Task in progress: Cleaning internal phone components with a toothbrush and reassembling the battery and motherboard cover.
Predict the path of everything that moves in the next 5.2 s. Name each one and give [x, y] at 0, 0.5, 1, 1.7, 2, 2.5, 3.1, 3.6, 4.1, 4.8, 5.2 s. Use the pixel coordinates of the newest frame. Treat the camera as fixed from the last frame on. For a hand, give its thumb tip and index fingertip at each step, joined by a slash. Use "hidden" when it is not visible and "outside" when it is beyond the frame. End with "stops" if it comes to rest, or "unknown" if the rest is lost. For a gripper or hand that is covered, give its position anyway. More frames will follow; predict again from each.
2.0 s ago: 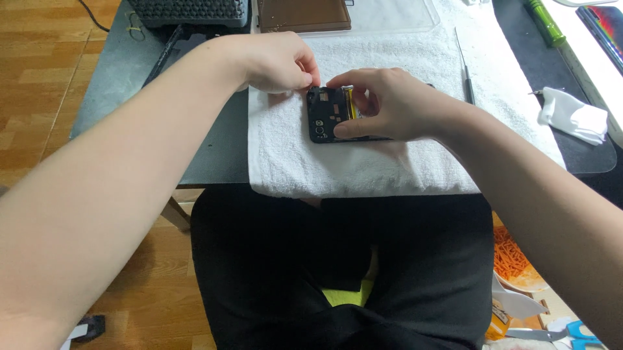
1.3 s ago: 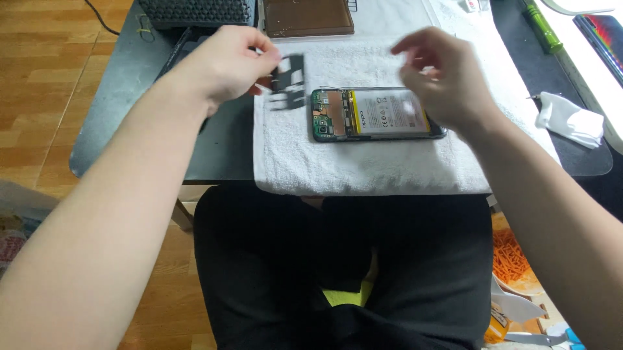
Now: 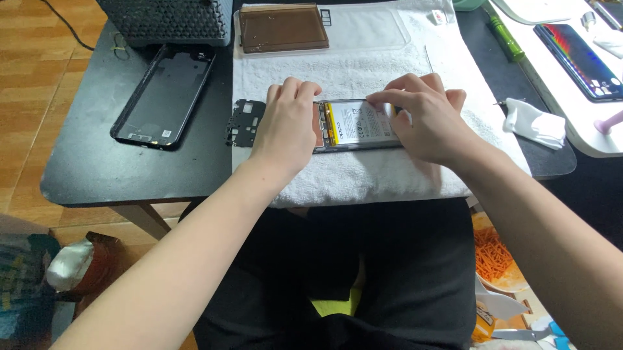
left hand: [295, 125]/[318, 95] [297, 125]/[317, 97] [295, 111]/[296, 99] [296, 108]/[297, 100] [298, 108]/[297, 108] [305, 108]/[301, 104] [303, 108]/[302, 108] [314, 107]/[298, 107] [314, 104]/[298, 106] [302, 102]/[300, 105] [296, 107]/[299, 105]
right hand: [403, 116]/[373, 103] [395, 119]/[351, 104] [384, 120]/[333, 106] [374, 121]/[323, 107] [374, 121]/[326, 113] [395, 118]/[319, 114] [380, 118]/[318, 112] [375, 116]/[318, 112] [328, 109]/[322, 114] [327, 110]/[326, 119] [315, 109]/[326, 117]

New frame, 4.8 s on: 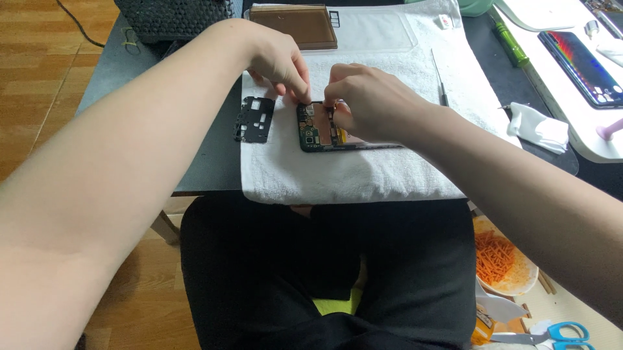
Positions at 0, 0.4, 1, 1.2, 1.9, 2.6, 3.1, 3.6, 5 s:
black plastic motherboard cover: [255, 120] [255, 120] [255, 120] [255, 120] [255, 120] [255, 120] [255, 120] [246, 125] [315, 123]
right hand: [334, 108]/[332, 117] [322, 107]/[332, 115] [327, 105]/[330, 111] [331, 107]/[329, 111] [315, 102]/[327, 104] [316, 103]/[328, 103] [315, 103]/[327, 105] [237, 142]/[249, 101] [318, 150]/[312, 104]

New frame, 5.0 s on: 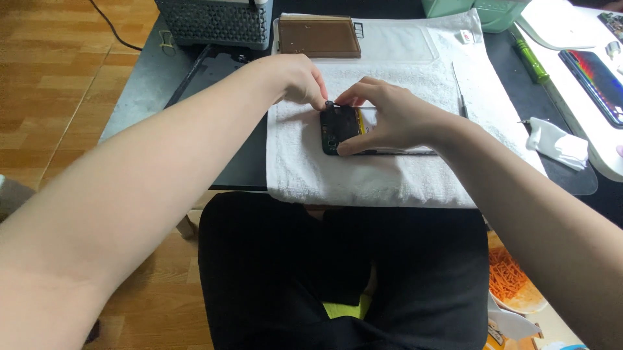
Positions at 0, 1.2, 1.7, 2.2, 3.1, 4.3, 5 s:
left hand: [323, 109]/[327, 104] [331, 117]/[326, 110] [322, 120]/[323, 119] [331, 119]/[327, 117] [341, 148]/[323, 121] [331, 145]/[342, 109] [327, 135]/[333, 96]
right hand: [341, 153]/[337, 109] [337, 133]/[336, 105] [336, 139]/[346, 102] [341, 141]/[350, 120] [346, 149]/[343, 117] [341, 153]/[343, 122] [347, 147]/[339, 119]

